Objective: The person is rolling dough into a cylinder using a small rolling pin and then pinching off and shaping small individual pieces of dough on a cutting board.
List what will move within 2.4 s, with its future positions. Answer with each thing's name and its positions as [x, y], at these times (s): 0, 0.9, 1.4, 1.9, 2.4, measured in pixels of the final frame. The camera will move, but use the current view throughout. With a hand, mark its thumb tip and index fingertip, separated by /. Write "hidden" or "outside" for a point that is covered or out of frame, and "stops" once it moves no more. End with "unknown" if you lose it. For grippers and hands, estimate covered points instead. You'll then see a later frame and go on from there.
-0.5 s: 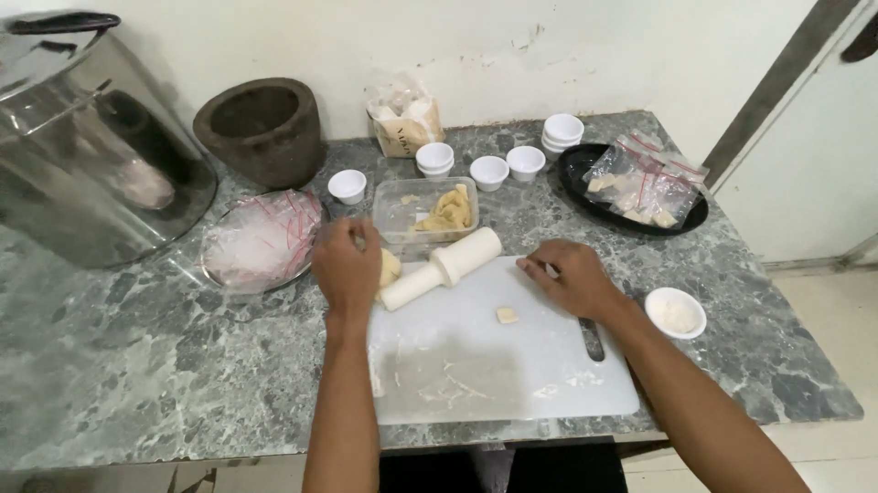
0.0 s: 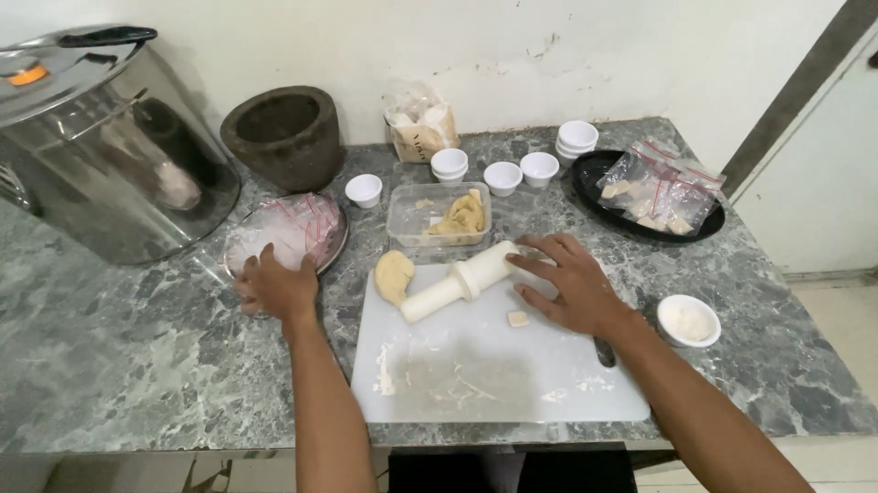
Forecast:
small clear zip bag: hidden [274, 246] [501, 263] [522, 267] [523, 294]
left hand: [309, 260]/[269, 248] [279, 236]/[265, 231] [488, 257]/[484, 246] [509, 269]/[504, 273] [511, 287]/[543, 272]
right hand: [518, 286]/[505, 259] [513, 293]/[496, 259] [519, 292]/[506, 265] [536, 265]/[534, 258] [520, 294]/[522, 301]

